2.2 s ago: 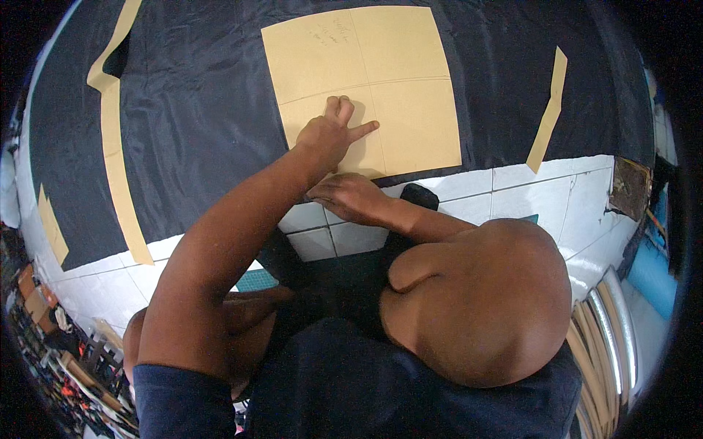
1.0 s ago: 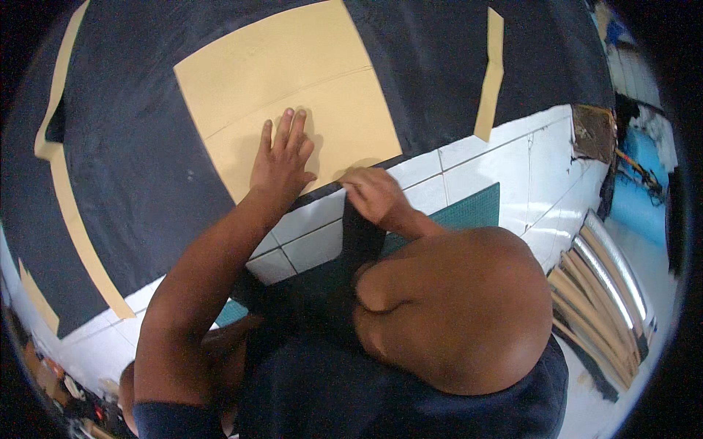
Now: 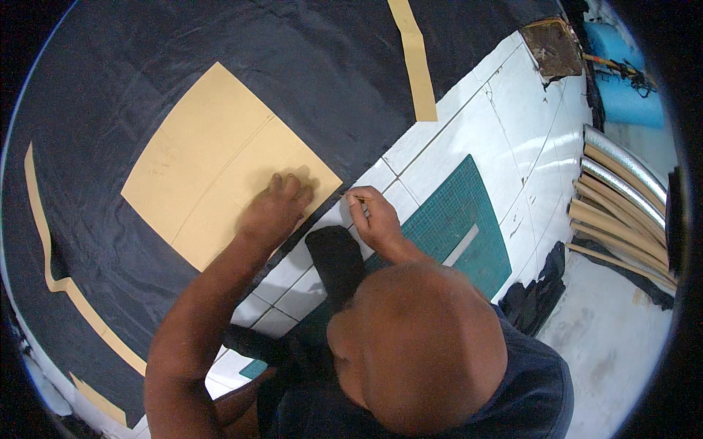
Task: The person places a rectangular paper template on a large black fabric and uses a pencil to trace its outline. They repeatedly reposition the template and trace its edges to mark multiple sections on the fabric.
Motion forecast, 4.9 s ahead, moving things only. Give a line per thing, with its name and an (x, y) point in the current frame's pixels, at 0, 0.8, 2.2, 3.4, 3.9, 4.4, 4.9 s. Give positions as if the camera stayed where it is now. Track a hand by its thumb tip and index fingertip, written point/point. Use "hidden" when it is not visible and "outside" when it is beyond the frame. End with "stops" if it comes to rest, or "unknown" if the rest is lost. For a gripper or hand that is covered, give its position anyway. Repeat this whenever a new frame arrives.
short pencil: (349, 196) (347, 189) (343, 185) (307, 147) (273, 122) (230, 79) hidden
left hand: (295, 220)/(308, 187) (302, 210)/(323, 188) (305, 210)/(325, 189) (303, 200)/(299, 165) (307, 196)/(300, 158) (306, 201)/(302, 160) (310, 194)/(300, 159)
right hand: (352, 200)/(350, 194) (350, 193)/(349, 186) (347, 190)/(344, 183) (313, 153)/(309, 146) (286, 131)/(277, 120) (239, 85)/(232, 78) (292, 95)/(284, 91)

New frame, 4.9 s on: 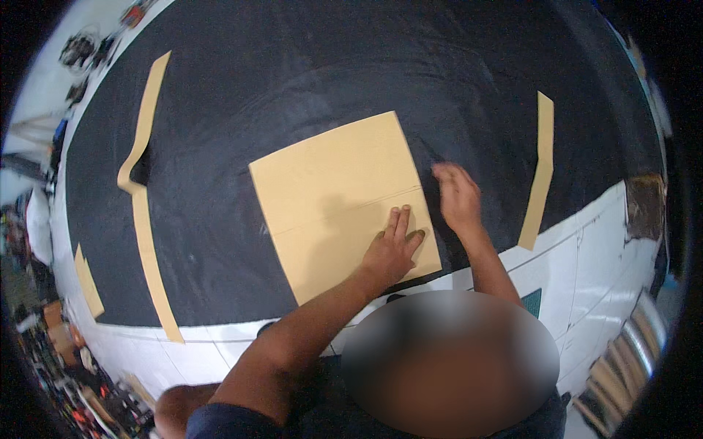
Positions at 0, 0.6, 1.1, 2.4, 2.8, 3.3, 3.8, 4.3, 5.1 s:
rectangular tan paper template: (344, 206) (349, 204) (361, 119) outside (315, 43) (320, 78) (311, 80) stops
short pencil: hidden hidden hidden outside (411, 21) (407, 73) (403, 75) (401, 76) (391, 75)
left hand: (412, 261)/(422, 230) (285, 224)/(264, 219) (228, 168)/(222, 141) (275, 216)/(270, 192) (252, 231)/(247, 211) (300, 180)/(294, 166) (308, 136)/(288, 123) (308, 140)/(287, 127) (308, 145)/(282, 132)
right hand: (444, 176)/(437, 167) (427, 235)/(439, 228) (474, 140)/(474, 133) outside (390, 25)/(396, 29) (386, 76)/(393, 72) (386, 87)/(394, 79) (382, 93)/(389, 78) (381, 98)/(390, 80)

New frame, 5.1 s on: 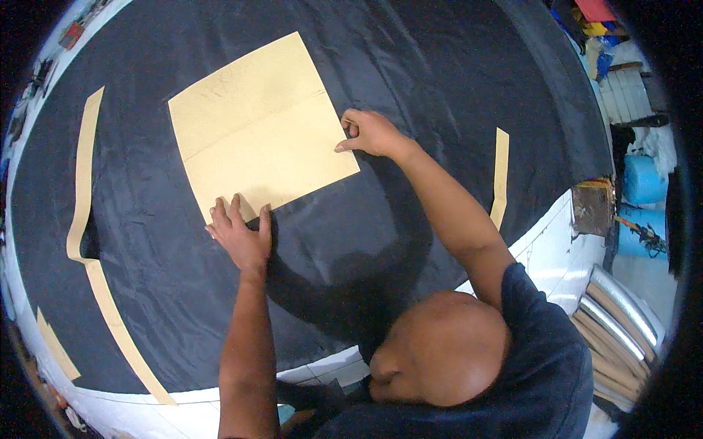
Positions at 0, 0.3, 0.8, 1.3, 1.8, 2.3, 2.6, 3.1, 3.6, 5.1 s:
rectangular tan paper template: (261, 125) (261, 132) (252, 132) (252, 132) (250, 136) (248, 137) (251, 134) (259, 134) (260, 132) (252, 132)
left hand: (264, 209)/(235, 196) (267, 208)/(236, 197) (274, 207)/(243, 195) (276, 207)/(251, 195) (276, 207)/(253, 197) (277, 207)/(252, 199) (274, 209)/(249, 200) (271, 208)/(244, 199) (271, 208)/(245, 199) (280, 205)/(253, 197)
right hand: (338, 151)/(347, 128) (342, 150)/(342, 118) (349, 150)/(348, 116) (354, 147)/(350, 114) (352, 145)/(346, 111) (350, 145)/(346, 111) (344, 145)/(342, 113) (340, 150)/(338, 116) (341, 150)/(338, 116) (348, 147)/(347, 114)

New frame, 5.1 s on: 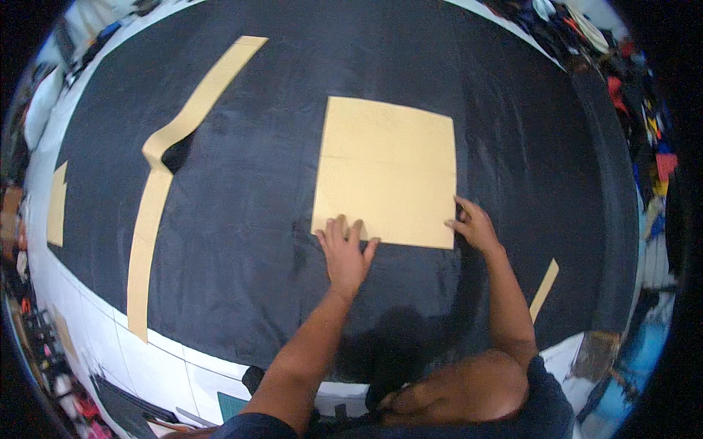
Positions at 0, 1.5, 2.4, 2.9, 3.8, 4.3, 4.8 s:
short pencil: hidden hidden hidden hidden (330, 93) (344, 98) (357, 100)
left hand: (375, 240)/(357, 221) (376, 238)/(357, 216) (363, 144)/(334, 117) (369, 155)/(339, 112) stops
right hand: (447, 224)/(457, 197) (446, 222)/(449, 194) (422, 222)/(426, 206) (433, 119)/(426, 128) (329, 95)/(329, 95) (345, 100)/(346, 101) (358, 101)/(361, 102)

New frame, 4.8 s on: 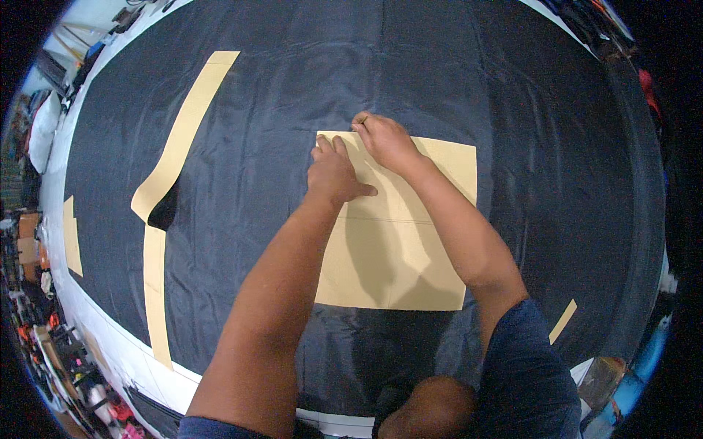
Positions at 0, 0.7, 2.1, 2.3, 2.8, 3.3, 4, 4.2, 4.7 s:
short pencil: (356, 124) (418, 130) (464, 139) (475, 142) (452, 136) (443, 136) (340, 125) (327, 122) (409, 131)
left hand: (372, 195)/(331, 136) (369, 196)/(349, 135) (376, 193)/(378, 140) (397, 190)/(379, 139) unknown
right hand: (357, 126)/(361, 125) (420, 130)/(421, 128) (468, 135)/(470, 135) (479, 138)/(478, 139) (453, 135)/(454, 133) (444, 135)/(444, 132) (339, 124)/(339, 121) (324, 120)/(326, 118) (412, 129)/(412, 125)

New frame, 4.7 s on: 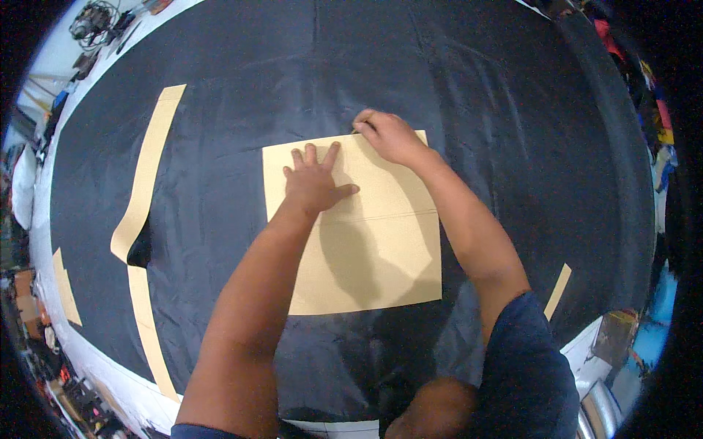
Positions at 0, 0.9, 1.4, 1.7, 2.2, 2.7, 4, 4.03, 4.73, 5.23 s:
short pencil: (356, 128) (428, 124) (424, 128) (429, 162) (428, 171) (423, 160) (438, 243) (440, 242) (400, 252) (457, 223)
left hand: (357, 191)/(334, 145) (349, 186)/(343, 139) (379, 204)/(372, 145) (380, 206)/(370, 146) (376, 204)/(369, 145) (375, 205)/(365, 144) (373, 201)/(366, 142) (373, 200)/(366, 141) (412, 206)/(413, 168) (414, 235)/(415, 171)
right hand: (358, 125)/(359, 122) (433, 119)/(432, 120) (427, 133)/(427, 130) (432, 167)/(430, 160) (432, 177)/(429, 169) (427, 170)/(426, 164) (440, 250)/(437, 240) (441, 252)/(438, 240) (400, 264)/(404, 248) (454, 228)/(448, 223)

